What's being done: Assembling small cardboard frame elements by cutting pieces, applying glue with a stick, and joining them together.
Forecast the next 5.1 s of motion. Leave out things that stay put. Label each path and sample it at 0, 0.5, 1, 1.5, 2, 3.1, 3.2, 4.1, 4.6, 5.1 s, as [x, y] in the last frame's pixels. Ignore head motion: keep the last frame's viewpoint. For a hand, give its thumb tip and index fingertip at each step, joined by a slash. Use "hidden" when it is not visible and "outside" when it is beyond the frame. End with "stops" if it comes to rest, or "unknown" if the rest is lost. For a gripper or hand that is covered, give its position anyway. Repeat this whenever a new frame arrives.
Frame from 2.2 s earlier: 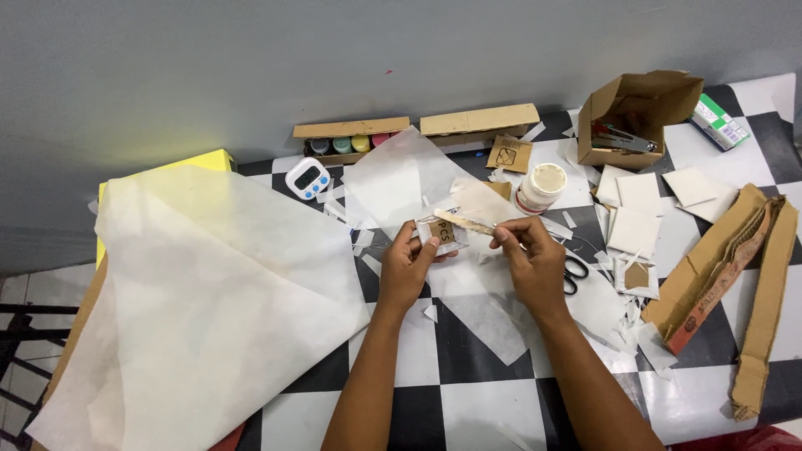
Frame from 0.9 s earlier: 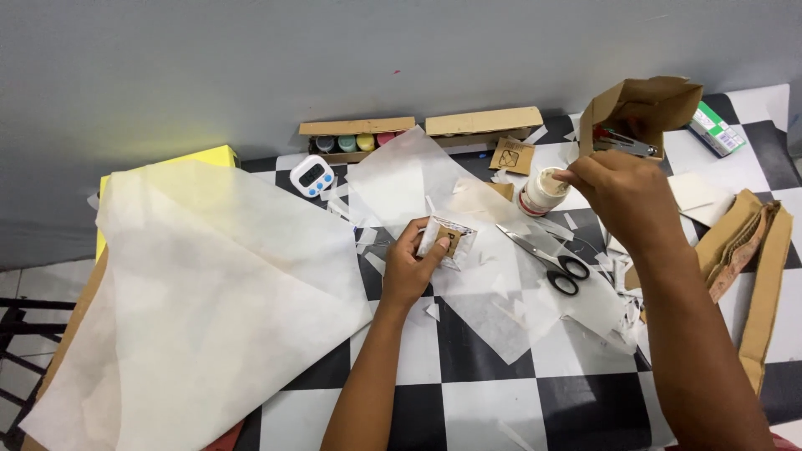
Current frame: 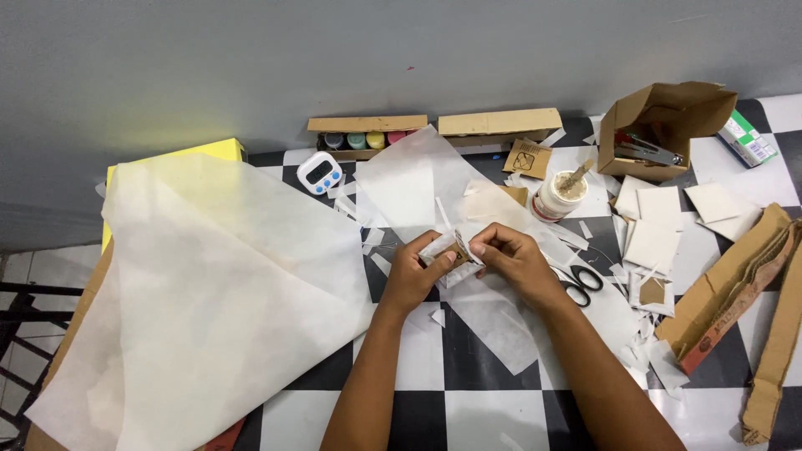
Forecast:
paper-wrapped cardboard square: [451, 256] [454, 262] [451, 257] [444, 259] [440, 256] [453, 260] [454, 261] [453, 246] [429, 237] [425, 235]
left hand: [456, 253]/[452, 256] [460, 254]/[456, 260] [461, 243]/[457, 251] [452, 238]/[449, 246] [452, 240]/[449, 248] [446, 241]/[446, 242] [448, 241]/[447, 242] [450, 240]/[446, 238] [429, 228]/[423, 230] [422, 224]/[419, 223]
right hand: [471, 246]/[467, 246] [466, 255]/[468, 252] [464, 255]/[466, 251] [462, 263]/[465, 265] [458, 265]/[461, 265] [469, 245]/[468, 246] [469, 245]/[468, 247] [459, 250]/[467, 254] [462, 251]/[471, 231] [506, 218]/[503, 196]

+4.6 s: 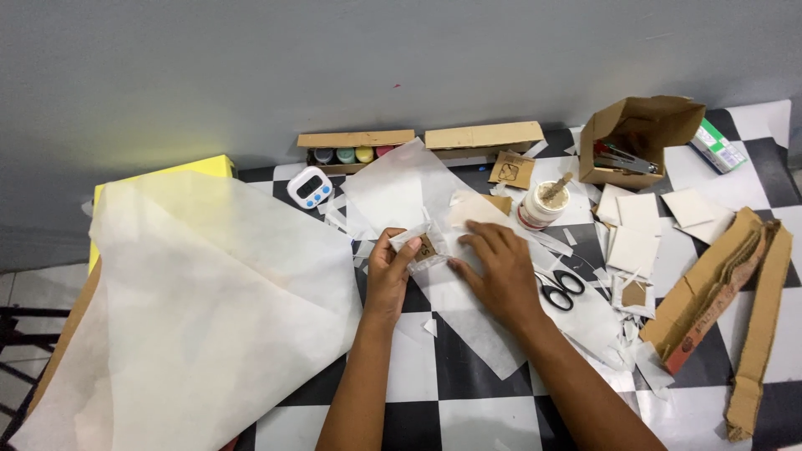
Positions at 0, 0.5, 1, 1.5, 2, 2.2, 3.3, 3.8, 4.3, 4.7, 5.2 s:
paper-wrapped cardboard square: [420, 247] [416, 245] [413, 247] [408, 239] [394, 251] [396, 258] [420, 242] [421, 241] [422, 236] [427, 238] [430, 238]
plain brown cardboard piece: [494, 204] [488, 204] [495, 202] [501, 195] [414, 234] [412, 233] [421, 252] [422, 251] [424, 252] [429, 253] [433, 256]
left hand: [420, 238]/[414, 240] [413, 234]/[410, 233] [410, 234]/[408, 232] [402, 229]/[401, 220] [376, 234]/[393, 213] [387, 230]/[399, 209] [420, 245]/[421, 234] [423, 242]/[426, 233] [426, 245]/[429, 238] [425, 240]/[430, 240] [431, 240]/[430, 236]
right hand: [452, 260]/[461, 240] [494, 226]/[490, 205] [499, 220]/[500, 194] [512, 193]/[516, 193] [416, 262]/[421, 272] [408, 273]/[409, 269] [428, 255]/[434, 234] [427, 256]/[433, 229] [432, 244]/[430, 232] [435, 242]/[431, 236] [444, 236]/[442, 237]

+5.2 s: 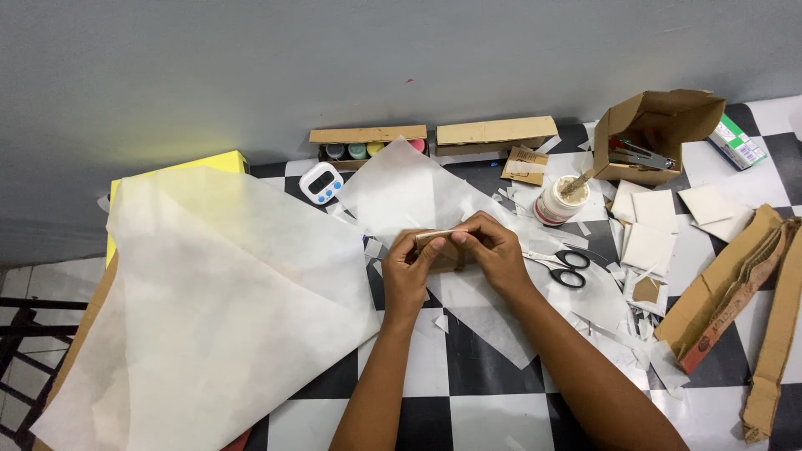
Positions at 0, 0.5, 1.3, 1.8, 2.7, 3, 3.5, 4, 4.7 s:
paper-wrapped cardboard square: [441, 233] [434, 233] [451, 237] [450, 231] [422, 254] [428, 250] [430, 246] [427, 244] [437, 253]
plain brown cardboard piece: [444, 251] [439, 253] [432, 225] [428, 207] [415, 222] [422, 218] [426, 214] [420, 214] [450, 228]
left hand: [442, 234]/[441, 230] [431, 237]/[433, 241] [428, 240]/[432, 232] [402, 237]/[395, 206] [414, 233]/[423, 226] [400, 231]/[434, 218] [416, 239]/[433, 230] [415, 235]/[431, 221] [437, 243]/[443, 235]
right hand: [455, 230]/[453, 231] [446, 253]/[453, 249] [459, 236]/[456, 215] [463, 232]/[460, 228] [424, 274]/[422, 255] [427, 271]/[428, 252] [429, 268]/[430, 249] [433, 264]/[438, 239] [459, 245]/[465, 203]

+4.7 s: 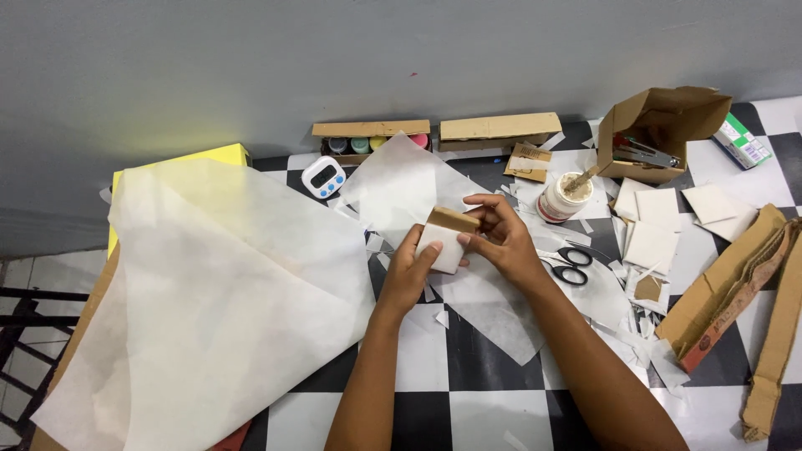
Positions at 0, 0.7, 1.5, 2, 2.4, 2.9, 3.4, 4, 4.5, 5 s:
paper-wrapped cardboard square: [440, 248] [428, 233] [431, 236] [415, 229] [410, 229] [396, 227] [407, 232] stops
plain brown cardboard piece: [452, 223] [461, 229] [460, 231] [440, 218] [435, 217] [415, 212] [429, 219] stops
black-handled scissors: [556, 259] [556, 259] [556, 259] [556, 259] [539, 271] [479, 291] [457, 284] stops
left hand: [440, 237]/[445, 230] [433, 233]/[433, 232] [433, 243]/[427, 237] [418, 231]/[414, 227] [412, 231]/[409, 228] [398, 227]/[393, 221] [411, 236]/[406, 224] stops
right hand: [461, 240]/[469, 198] [447, 247]/[449, 225] [451, 244]/[448, 238] [554, 255]/[547, 233] [564, 286]/[557, 260] [493, 322]/[486, 271] [473, 304]/[466, 262] [467, 299]/[458, 258] [465, 295]/[455, 259] [459, 296]/[452, 258]

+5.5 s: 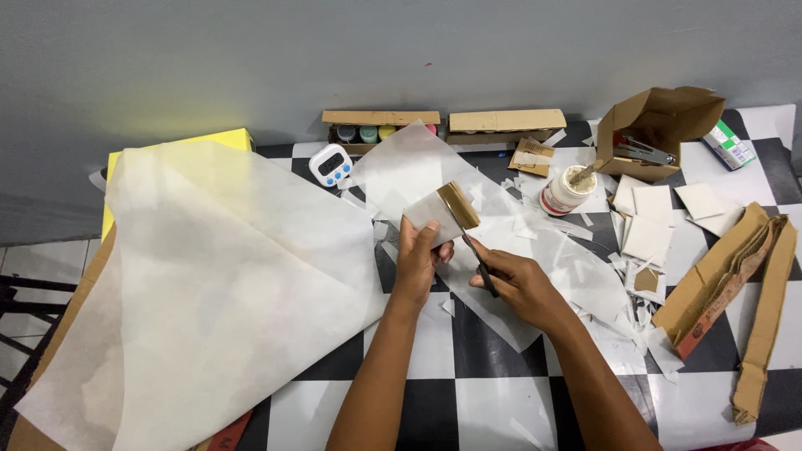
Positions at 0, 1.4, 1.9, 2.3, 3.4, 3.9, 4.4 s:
paper-wrapped cardboard square: [434, 219] [436, 218] [447, 223] [433, 219] [463, 215] [548, 202] [647, 221]
plain brown cardboard piece: [455, 208] [460, 208] [451, 211] [445, 213] hidden [421, 224] [423, 216]
black-handled scissors: [475, 252] [478, 246] [479, 218] [492, 224] [500, 240] stops
left hand: [437, 222]/[434, 213] [440, 222]/[438, 211] [449, 226]/[447, 215] [433, 223]/[435, 214] [457, 218]/[462, 208] [428, 216]/[423, 207] [436, 217]/[442, 204]
right hand: [471, 279]/[465, 239] [470, 267]/[467, 230] [471, 245]/[474, 210] [500, 249]/[496, 223] [480, 233]/[489, 216] [559, 230]/[567, 220] [657, 229]/[684, 218]

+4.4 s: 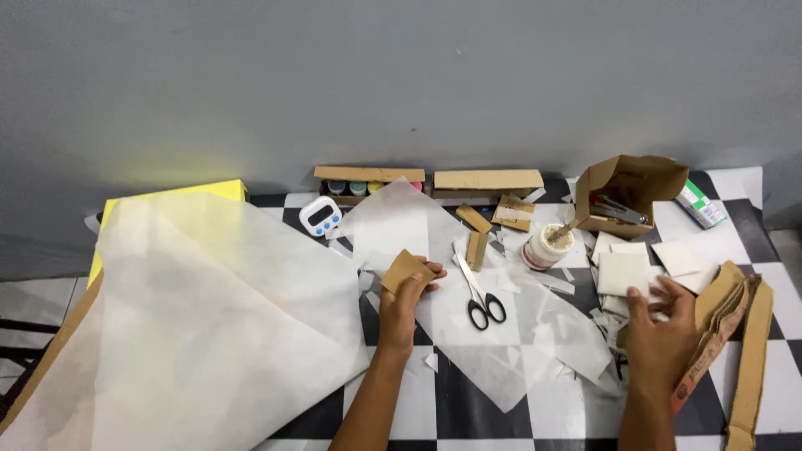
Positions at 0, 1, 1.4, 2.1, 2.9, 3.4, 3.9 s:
plain brown cardboard piece: [406, 273] [416, 282] [423, 283] [455, 312] [509, 312] [514, 326] [523, 315]
black-handled scissors: [477, 294] [477, 294] [500, 289] [524, 304] stops
small white paper sheet: [457, 286] [457, 286] [457, 286] [457, 286] [457, 308] [470, 298] [466, 244]
cardboard offcut strip: [476, 251] [476, 251] [494, 247] stops
left hand: [418, 274]/[425, 261] [443, 280]/[435, 275] [450, 282]/[442, 283] [459, 306]/[464, 300] [432, 289]/[404, 256] [395, 269]/[389, 239] [371, 203]/[339, 153]
right hand: [633, 291]/[658, 280] [497, 325]/[514, 292] [499, 305]/[509, 282] [482, 323]/[479, 291] [517, 321]/[531, 325] [519, 335]/[537, 343] [523, 322]/[521, 305]

